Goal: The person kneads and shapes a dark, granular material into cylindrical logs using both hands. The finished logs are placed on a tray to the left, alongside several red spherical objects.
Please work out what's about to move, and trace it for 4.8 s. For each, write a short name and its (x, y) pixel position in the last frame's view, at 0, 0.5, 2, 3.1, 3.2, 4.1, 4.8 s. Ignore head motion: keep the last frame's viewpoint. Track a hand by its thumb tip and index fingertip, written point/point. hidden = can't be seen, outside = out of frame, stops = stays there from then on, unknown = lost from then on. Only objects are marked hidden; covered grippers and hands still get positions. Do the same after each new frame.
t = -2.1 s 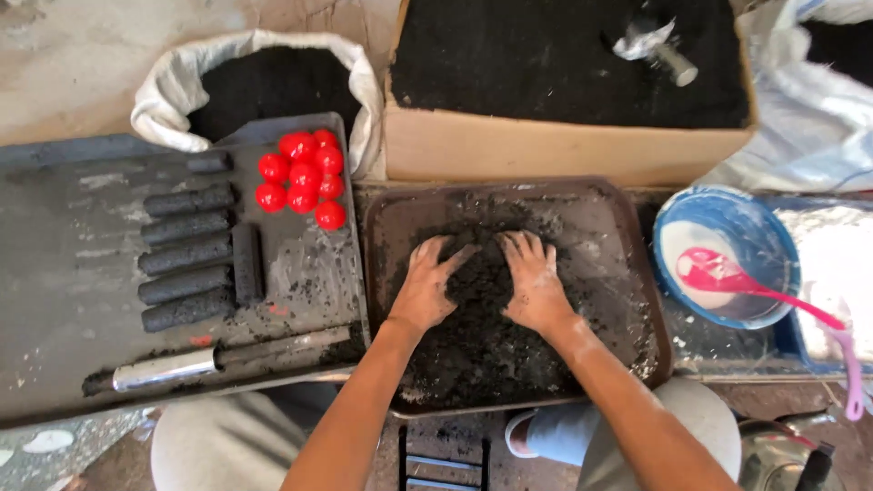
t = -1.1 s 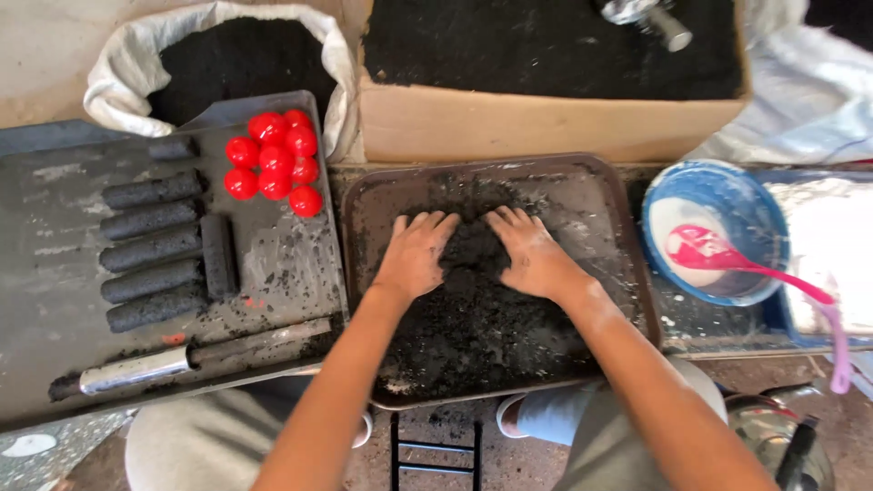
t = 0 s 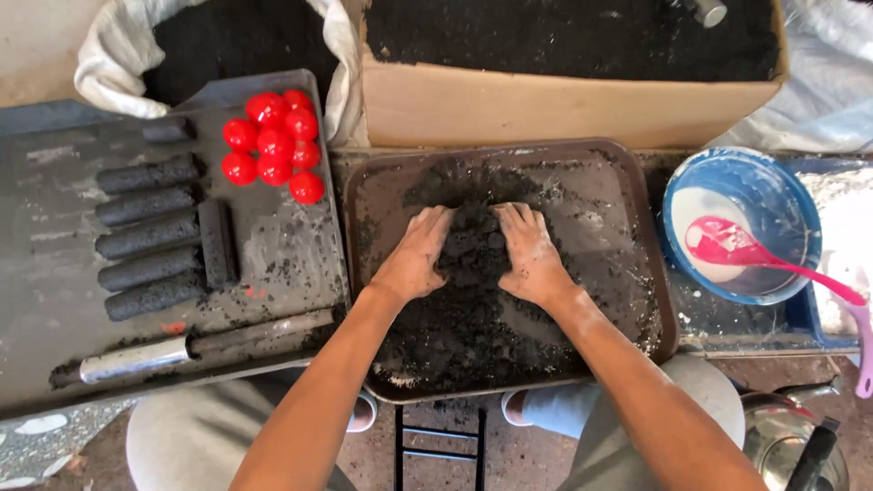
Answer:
dark crumbly charcoal mixture: (472, 273) (470, 271) (471, 283) (491, 284) (495, 284) (489, 284) (503, 286)
left hand: (449, 281)/(448, 211) (459, 272)/(463, 234) (458, 278)/(471, 246) (466, 265)/(461, 260) (471, 261)/(464, 251) (457, 270)/(465, 242) (466, 261)/(471, 254)
right hand: (509, 263)/(492, 210) (496, 268)/(482, 223) (489, 270)/(489, 271) (579, 340)/(570, 304) (566, 336)/(556, 306) (556, 360)/(545, 285) (553, 362)/(555, 268)

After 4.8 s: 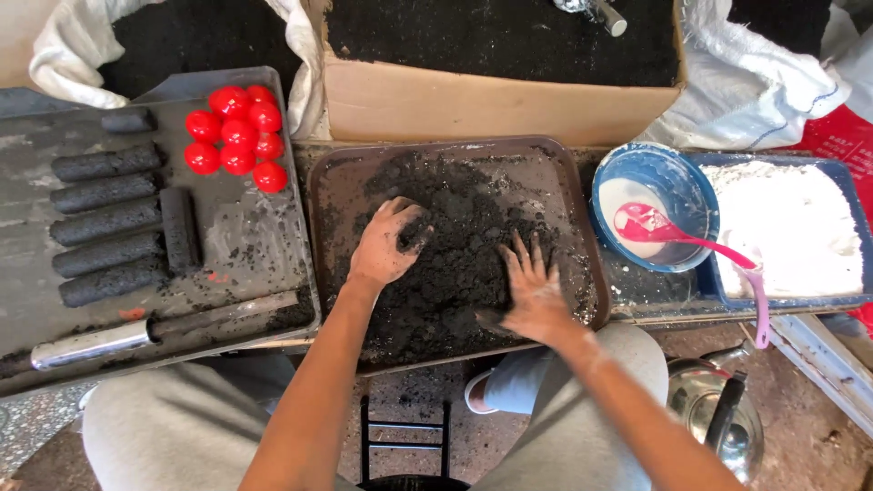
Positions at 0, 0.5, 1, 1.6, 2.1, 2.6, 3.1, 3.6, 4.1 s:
dark crumbly charcoal mixture: (454, 259) (442, 257) (428, 254) (425, 253) (419, 248) (421, 256) (423, 255) (430, 255) (435, 253)
left hand: (420, 235)/(425, 230) (421, 238)/(422, 217) (417, 241)/(418, 224) (423, 243)/(416, 197) (414, 267)/(400, 195) (412, 263)/(414, 218) (383, 263)/(405, 212) (407, 191)/(379, 161) (441, 237)/(423, 195)
right hand: (500, 327)/(499, 243) (441, 335)/(449, 298) (443, 213)/(452, 242) (422, 273)/(427, 226) (451, 254)/(424, 194) (422, 238)/(421, 207) (437, 253)/(427, 205) (450, 189)/(468, 166) (442, 210)/(443, 179)

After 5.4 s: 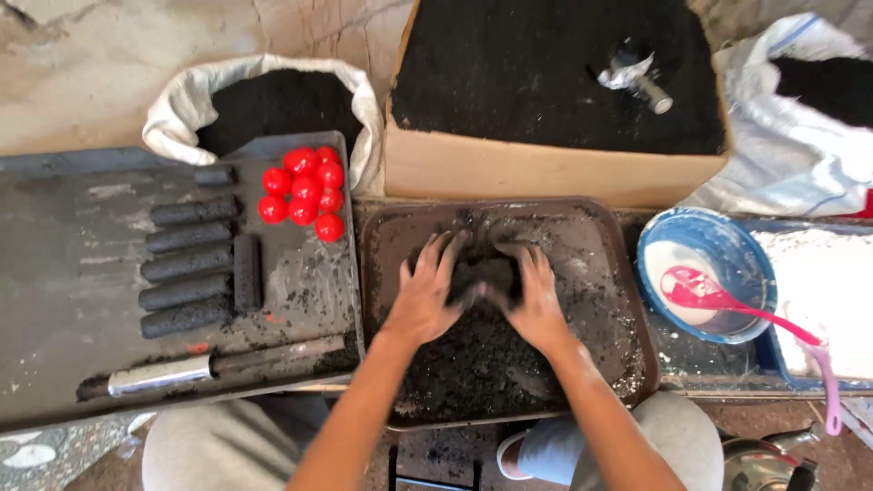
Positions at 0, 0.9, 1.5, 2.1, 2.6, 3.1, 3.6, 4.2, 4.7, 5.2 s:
left hand: (475, 292)/(464, 236) (469, 331)/(462, 252) (472, 306)/(468, 268) (439, 323)/(457, 258) (460, 281)/(431, 246) (475, 282)/(457, 249) (475, 278)/(455, 255) (464, 280)/(447, 257) (476, 308)/(460, 256) (455, 287)/(457, 264)
right hand: (481, 286)/(502, 244) (475, 314)/(480, 252) (489, 291)/(483, 245) (488, 317)/(491, 256) (508, 288)/(523, 255) (508, 302)/(516, 288) (515, 295)/(516, 307) (515, 292)/(494, 243) (522, 299)/(489, 256) (486, 279)/(482, 246)

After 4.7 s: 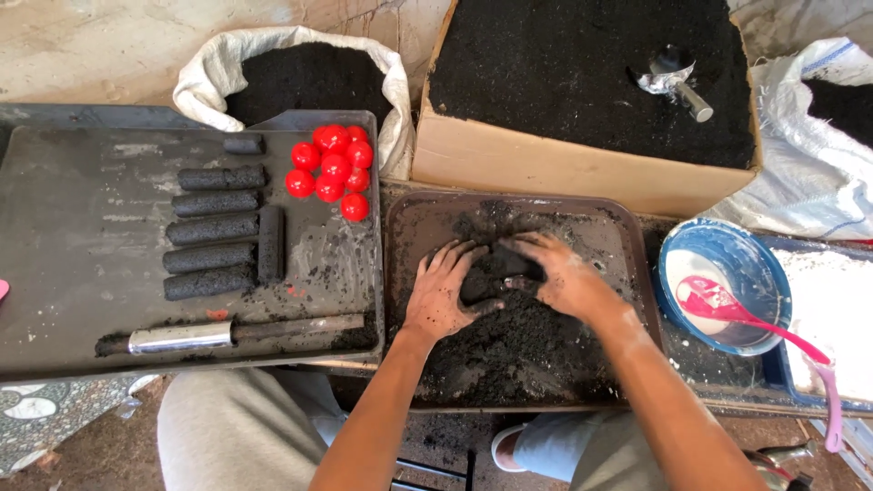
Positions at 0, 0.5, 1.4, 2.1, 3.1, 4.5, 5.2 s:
left hand: (500, 300)/(487, 248) (475, 279)/(479, 256) (492, 323)/(496, 258) (477, 292)/(482, 264) (480, 266)/(491, 243) (464, 280)/(423, 248) (498, 266)/(485, 249)
right hand: (547, 295)/(517, 250) (507, 273)/(505, 240) (519, 328)/(503, 257) (504, 302)/(509, 252) (447, 418)/(406, 374) (567, 265)/(588, 251) (510, 256)/(505, 250)

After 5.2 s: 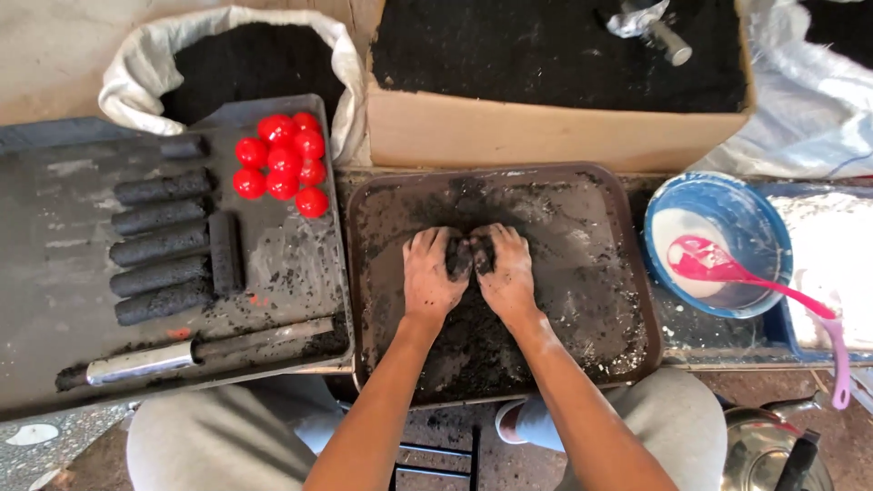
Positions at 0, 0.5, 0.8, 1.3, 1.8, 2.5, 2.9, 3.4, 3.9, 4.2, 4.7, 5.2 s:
dark crumbly charcoal mixture: (469, 270) (472, 261) (471, 269) (474, 285) (461, 269) (460, 275) (473, 275) (464, 271) (466, 260) (467, 257) (484, 303) (471, 275)
left hand: (467, 250)/(454, 233) (468, 238)/(459, 239) (478, 250)/(454, 224) (488, 338)/(462, 231) (464, 276)/(457, 231) (470, 286)/(448, 229) (429, 218)/(423, 194) (470, 246)/(454, 241) (461, 238)/(456, 247) (461, 239)/(456, 246) (453, 309)/(432, 254) (486, 275)/(461, 233)
right hand: (476, 241)/(472, 234) (487, 237)/(480, 249) (476, 240)/(474, 225) (463, 326)/(490, 237) (466, 275)/(467, 231) (469, 305)/(457, 251) (508, 253)/(529, 214) (470, 254)/(472, 234) (473, 230)/(471, 241) (479, 225)/(476, 247) (501, 345)/(549, 283) (452, 316)/(505, 241)

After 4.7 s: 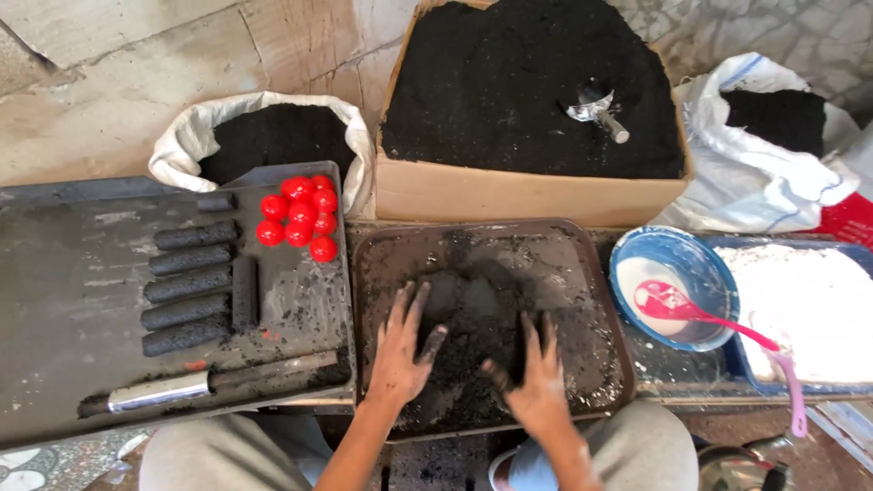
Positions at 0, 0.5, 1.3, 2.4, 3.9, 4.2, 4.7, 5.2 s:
dark crumbly charcoal mixture: (471, 325) (461, 307) (463, 309) (468, 313) (468, 309) (472, 307) (458, 294) (450, 304)
left hand: (444, 328)/(427, 284) (473, 306)/(452, 271) (456, 300)/(451, 275) (461, 293)/(464, 292) (454, 285)/(460, 276) (454, 296)/(462, 279) (454, 336)/(440, 253) (439, 329)/(440, 285)
right hand: (485, 360)/(525, 310) (444, 344)/(489, 277) (456, 322)/(475, 285) (462, 317)/(480, 285) (463, 312)/(480, 284) (464, 313)/(481, 281) (462, 313)/(470, 250) (452, 289)/(455, 271)

